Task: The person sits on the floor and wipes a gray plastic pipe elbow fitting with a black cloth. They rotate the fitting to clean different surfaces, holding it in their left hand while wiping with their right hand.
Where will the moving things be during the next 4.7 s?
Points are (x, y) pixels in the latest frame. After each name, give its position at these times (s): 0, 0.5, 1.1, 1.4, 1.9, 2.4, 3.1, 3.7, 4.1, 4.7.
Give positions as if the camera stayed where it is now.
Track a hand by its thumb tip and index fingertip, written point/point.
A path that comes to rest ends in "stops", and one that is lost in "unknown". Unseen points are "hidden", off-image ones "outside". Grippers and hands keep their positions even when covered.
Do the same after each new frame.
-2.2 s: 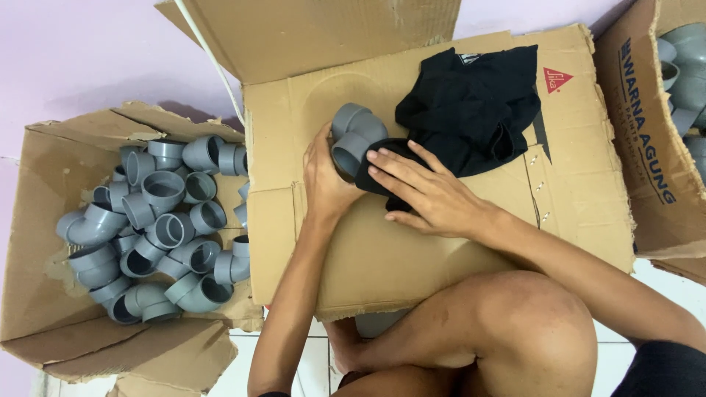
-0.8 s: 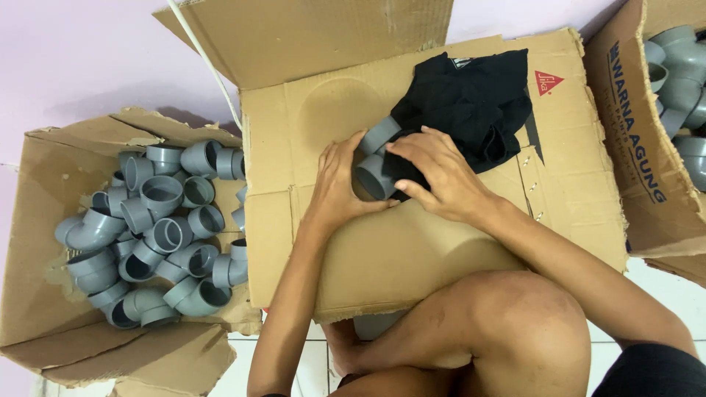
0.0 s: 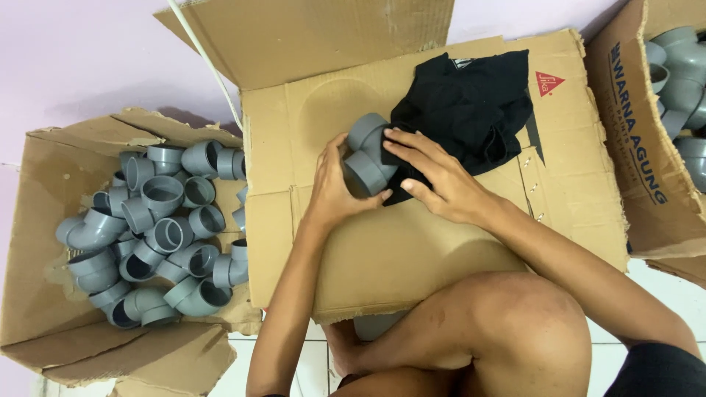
gray plastic pipe elbow: (372, 153) (356, 142) (361, 138) (372, 147) (376, 153) (377, 155) (378, 156) (370, 150) (378, 166) (385, 167)
left hand: (388, 201)/(350, 137) (382, 182)/(336, 134) (382, 195)/(341, 141) (386, 199)/(353, 139) (392, 205)/(362, 134) (390, 204)/(363, 135) (392, 201)/(360, 131) (390, 198)/(353, 133) (391, 207)/(368, 137) (396, 209)/(373, 136)
right hand: (401, 181)/(385, 147) (385, 212)/(368, 159) (381, 229)/(364, 184) (386, 204)/(371, 162) (383, 202)/(373, 155) (385, 196)/(381, 141) (388, 189)/(386, 140) (389, 209)/(376, 160) (388, 192)/(375, 144) (395, 176)/(384, 131)

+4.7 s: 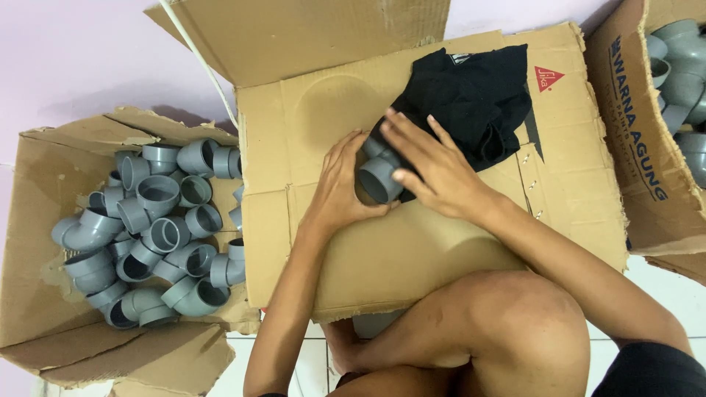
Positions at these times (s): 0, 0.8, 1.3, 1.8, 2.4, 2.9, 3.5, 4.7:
gray plastic pipe elbow: (382, 165) (380, 159) (379, 159) (380, 159) (374, 151) (357, 141) (377, 155) (380, 156)
left hand: (394, 208)/(370, 134) (389, 206)/(361, 134) (391, 204)/(364, 135) (392, 202)/(365, 134) (391, 201)/(350, 136) (380, 178)/(336, 134) (391, 204)/(358, 136) (389, 199)/(363, 133)
right hand: (392, 175)/(380, 129) (402, 165)/(391, 141) (392, 176)/(379, 155) (396, 177)/(387, 154) (404, 166)/(394, 132) (393, 178)/(383, 141) (398, 170)/(387, 140) (410, 155)/(401, 130)

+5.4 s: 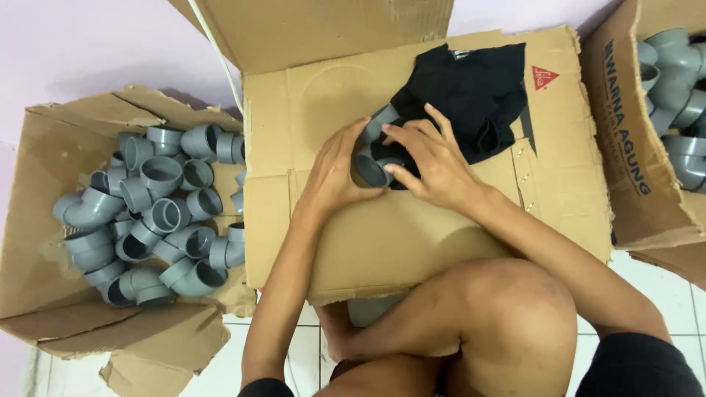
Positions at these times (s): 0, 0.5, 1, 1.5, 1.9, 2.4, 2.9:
gray plastic pipe elbow: (376, 147) (377, 146) (376, 140) (376, 140) (369, 133) (369, 135) (381, 147)
left hand: (386, 191)/(370, 119) (385, 188)/(368, 118) (392, 187)/(353, 112) (393, 189)/(356, 114) (393, 184)/(350, 108) (388, 184)/(351, 112) (385, 195)/(366, 117)
right hand: (386, 166)/(385, 128) (380, 176)/(381, 133) (400, 160)/(397, 124) (393, 172)/(387, 124) (385, 200)/(373, 154) (386, 196)/(378, 144) (398, 171)/(392, 123)

